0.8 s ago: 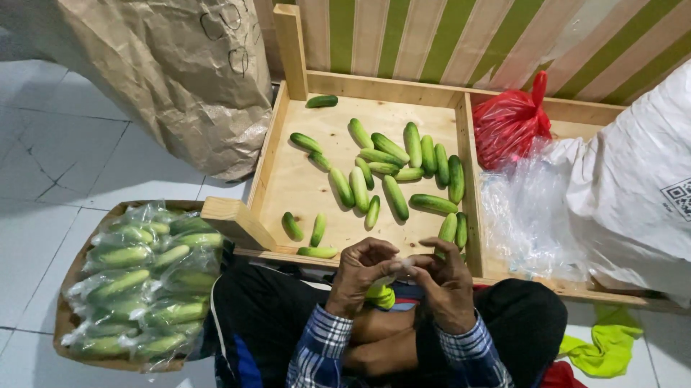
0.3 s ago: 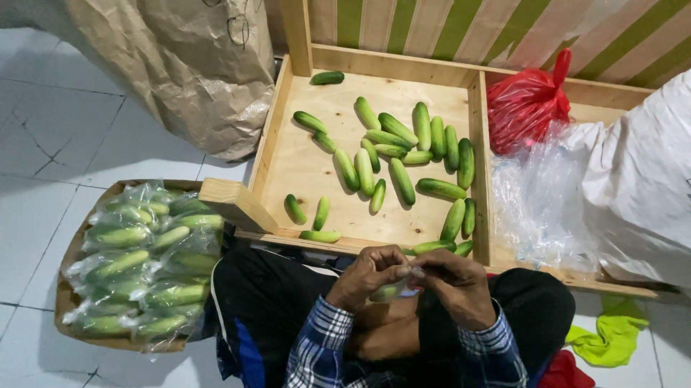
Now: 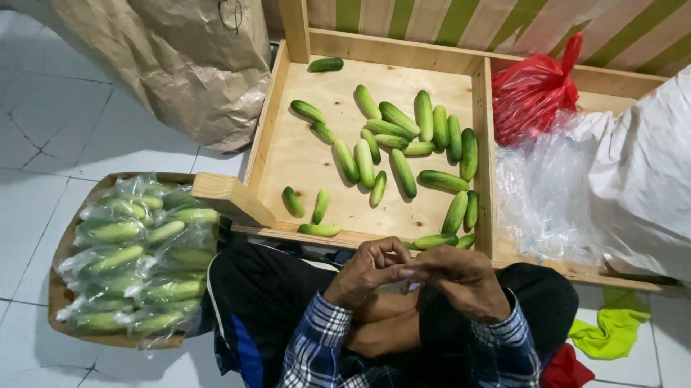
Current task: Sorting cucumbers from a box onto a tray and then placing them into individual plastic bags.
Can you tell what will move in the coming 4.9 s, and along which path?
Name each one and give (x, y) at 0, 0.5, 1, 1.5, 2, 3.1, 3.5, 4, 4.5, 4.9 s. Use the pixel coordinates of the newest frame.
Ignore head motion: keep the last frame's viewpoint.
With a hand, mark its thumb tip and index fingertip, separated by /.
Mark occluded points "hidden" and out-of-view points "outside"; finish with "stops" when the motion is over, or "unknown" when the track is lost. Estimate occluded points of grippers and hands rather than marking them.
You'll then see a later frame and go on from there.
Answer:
small clear plastic bag: (408, 280) (410, 266) (409, 268) (405, 257) (391, 209) (382, 253) (371, 247) (398, 235) (378, 241) (378, 235)
left hand: (412, 272)/(408, 269) (409, 253)/(405, 253) (409, 255)/(403, 259) (411, 242)/(416, 242) (372, 205)/(381, 207) (382, 260)/(384, 265) (375, 260)/(373, 255) (386, 234)/(396, 214) (373, 239)/(368, 232) (376, 231)/(367, 227)
right hand: (419, 275)/(409, 266) (414, 264)/(415, 239) (418, 262)/(420, 247) (422, 246)/(427, 238) (412, 206)/(420, 200) (398, 286)/(398, 282) (388, 272)/(387, 265) (401, 235)/(397, 233) (380, 233)/(377, 230) (386, 231)/(383, 227)

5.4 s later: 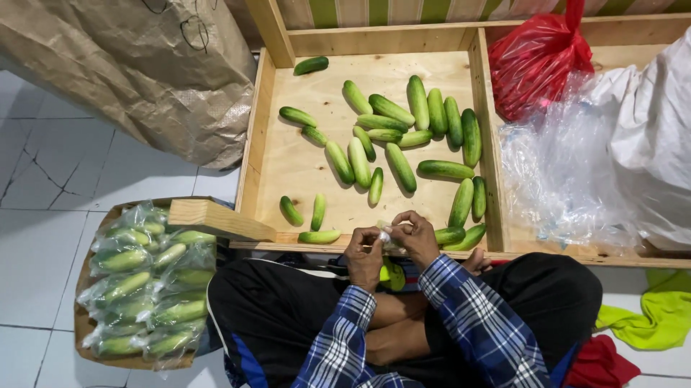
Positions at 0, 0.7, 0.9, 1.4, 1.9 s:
right hand: (387, 231)/(393, 221) (378, 242)/(378, 229) (380, 239)/(377, 229) (382, 241)/(381, 236) (386, 240)/(384, 237)

